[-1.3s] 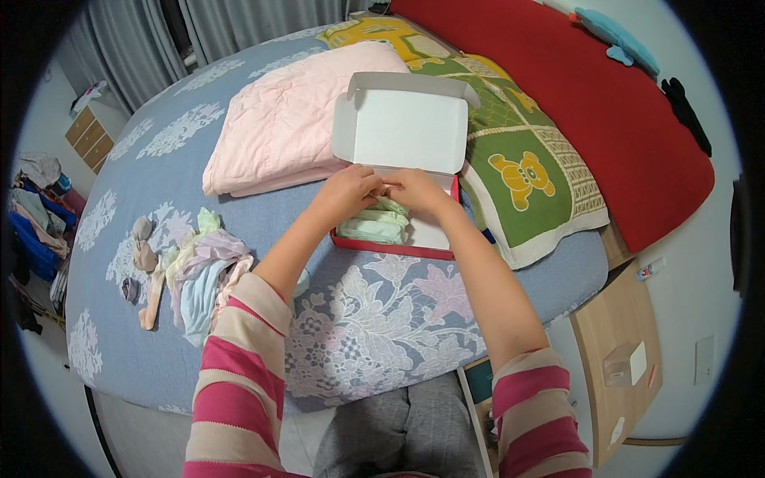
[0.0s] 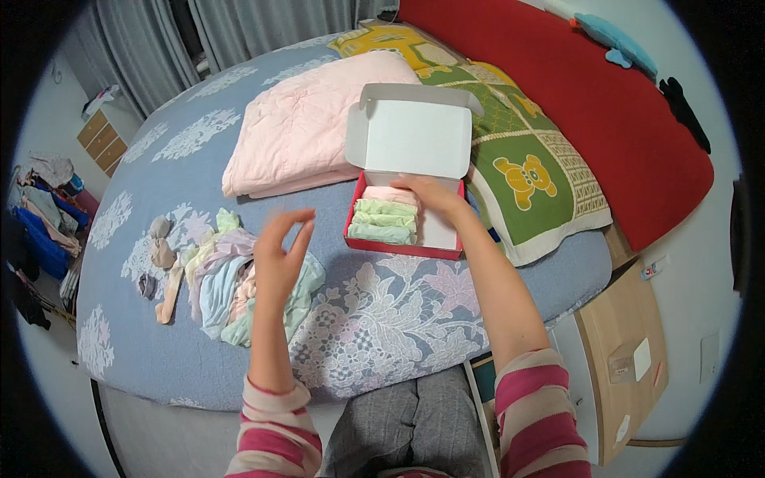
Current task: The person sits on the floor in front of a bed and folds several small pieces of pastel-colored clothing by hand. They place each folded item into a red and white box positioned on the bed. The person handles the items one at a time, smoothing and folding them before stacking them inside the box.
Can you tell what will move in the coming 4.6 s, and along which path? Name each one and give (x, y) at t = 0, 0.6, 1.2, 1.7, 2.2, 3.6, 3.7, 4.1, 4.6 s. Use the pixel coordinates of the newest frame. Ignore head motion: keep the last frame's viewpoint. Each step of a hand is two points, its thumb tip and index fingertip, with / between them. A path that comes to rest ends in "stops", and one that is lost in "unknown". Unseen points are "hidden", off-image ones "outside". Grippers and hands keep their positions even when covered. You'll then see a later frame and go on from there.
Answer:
mint green underwear: (290, 299) (290, 299) (286, 295) (351, 291) (362, 332) (387, 333) (388, 334) (367, 373) (380, 359)
left hand: (309, 224)/(309, 215) (277, 359)/(281, 352) (278, 371)/(267, 358) (301, 323)/(289, 307) (297, 307)/(298, 296) (313, 348)/(301, 339) (314, 349)/(301, 340) (323, 364)/(314, 358) (341, 364)/(335, 352)
right hand: (398, 179)/(391, 189) (414, 158)/(410, 168) (300, 266)/(297, 265) (394, 260)/(377, 258) (462, 268)/(451, 271) (324, 340)/(322, 333) (321, 342)/(321, 335) (339, 358)/(339, 349) (362, 354)/(354, 341)

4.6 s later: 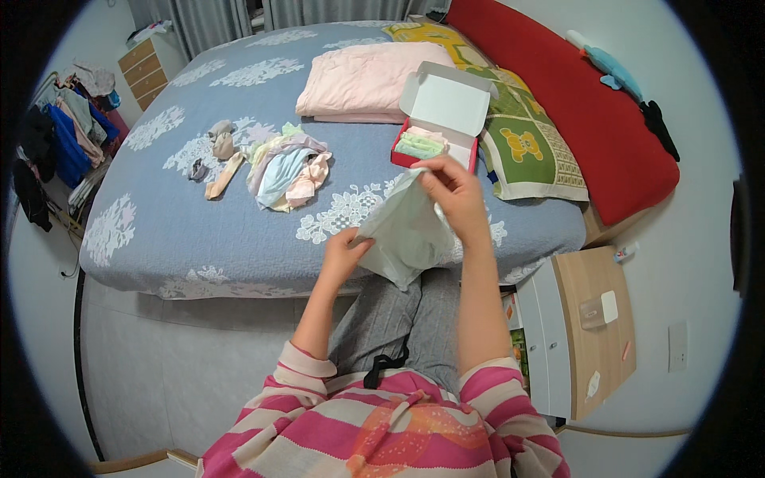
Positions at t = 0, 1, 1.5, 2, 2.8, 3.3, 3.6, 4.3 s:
mint green underwear: (409, 229) (400, 188) (409, 186) (491, 182) (368, 213) (368, 207) (368, 208) (372, 189)
left hand: (370, 245)/(367, 235) (304, 160)/(305, 153) (329, 175)/(330, 155) (434, 224)/(436, 211) (337, 263)/(342, 256) (324, 278)/(330, 256) (314, 261)/(320, 247) (324, 196)/(325, 201)
right hand: (420, 177)/(416, 171) (498, 152)/(504, 150) (516, 153)/(509, 145) (548, 94)/(544, 84) (332, 158)/(332, 154) (441, 237)/(423, 226) (425, 259)/(415, 245) (420, 219)/(418, 212)

